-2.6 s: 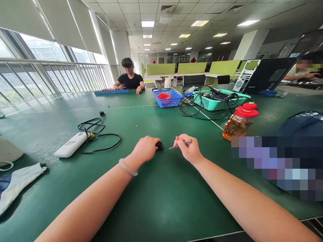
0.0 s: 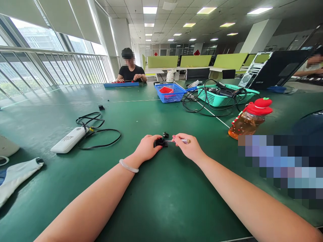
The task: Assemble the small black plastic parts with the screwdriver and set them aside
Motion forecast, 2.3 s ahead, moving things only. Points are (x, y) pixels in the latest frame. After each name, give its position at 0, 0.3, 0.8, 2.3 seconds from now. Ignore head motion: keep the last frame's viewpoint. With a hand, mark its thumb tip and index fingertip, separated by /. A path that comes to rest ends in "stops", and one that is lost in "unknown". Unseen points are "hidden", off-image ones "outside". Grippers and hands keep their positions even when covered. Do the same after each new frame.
left hand: (161, 146)/(162, 138) (161, 147)/(163, 139) (162, 148)/(162, 139) (167, 145)/(165, 134)
right hand: (173, 135)/(174, 143) (174, 136)/(174, 146) (171, 142)/(172, 151) (176, 134)/(172, 139)

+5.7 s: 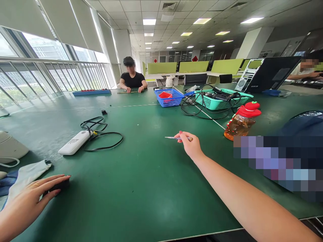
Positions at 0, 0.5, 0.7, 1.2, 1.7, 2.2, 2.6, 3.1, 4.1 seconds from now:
small screwdriver: (179, 138) (179, 138) (179, 138) (178, 138) (182, 142) (175, 147) (171, 158) (174, 148) (180, 141)
black plastic housing: (61, 185) (95, 171) (111, 165) (143, 152) (161, 143) stops
right hand: (179, 132)/(174, 139) (179, 132)/(174, 139) (179, 132)/(174, 139) (177, 133)/(173, 138) (181, 131)/(179, 145) (169, 145)/(170, 151) (163, 157)/(168, 160) (168, 146)/(169, 151) (171, 137)/(171, 147)

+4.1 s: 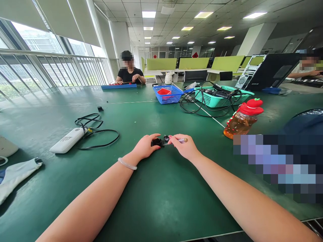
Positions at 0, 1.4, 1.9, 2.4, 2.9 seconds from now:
black plastic housing: (157, 143) (158, 143) (158, 144) (156, 142) (164, 149)
left hand: (159, 147)/(160, 136) (155, 139)/(160, 134) (152, 137)/(155, 139) (160, 146)/(162, 137) (172, 153)/(170, 147)
right hand: (169, 136)/(169, 145) (171, 135)/(169, 141) (175, 131)/(172, 138) (175, 130)/(174, 141) (179, 129)/(176, 140)

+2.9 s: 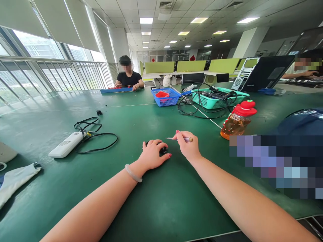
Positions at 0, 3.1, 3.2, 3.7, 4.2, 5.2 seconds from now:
small screwdriver: (180, 139) (172, 146) stops
black plastic housing: (163, 151) hidden hidden (53, 181) (53, 181) (56, 182)
right hand: (176, 131)/(173, 142) (165, 140)/(165, 151) stops

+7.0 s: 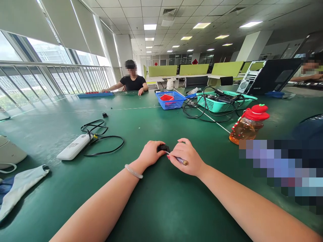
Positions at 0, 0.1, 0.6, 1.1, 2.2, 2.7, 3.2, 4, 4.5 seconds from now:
small screwdriver: (177, 159) (177, 159) (174, 162) (176, 159) (180, 150) (179, 153) (181, 149) (182, 143) (188, 145)
left hand: (164, 151)/(165, 145) (164, 151)/(166, 145) (163, 151)/(165, 143) (164, 151)/(165, 144) (164, 152)/(166, 145) (165, 156)/(166, 145) (166, 153)/(167, 146) (156, 143)/(159, 146) (169, 156)/(171, 149)
right hand: (170, 155)/(172, 162) (170, 155)/(173, 162) (168, 159)/(171, 164) (169, 155)/(170, 160) (172, 147)/(174, 154) (170, 151)/(172, 159) (173, 146)/(173, 154) (177, 139)/(175, 146) (185, 133)/(183, 147)

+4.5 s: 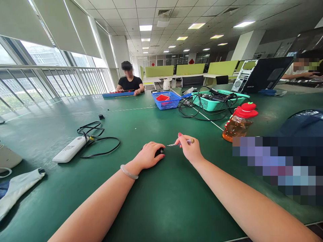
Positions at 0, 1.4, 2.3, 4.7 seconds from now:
black plastic housing: (159, 152) (71, 188) stops
left hand: (164, 155)/(166, 149) (72, 175)/(74, 170) (76, 181)/(79, 172) unknown
right hand: (178, 132)/(176, 146) (174, 137)/(173, 149) (173, 138)/(172, 150) (172, 140)/(172, 151)

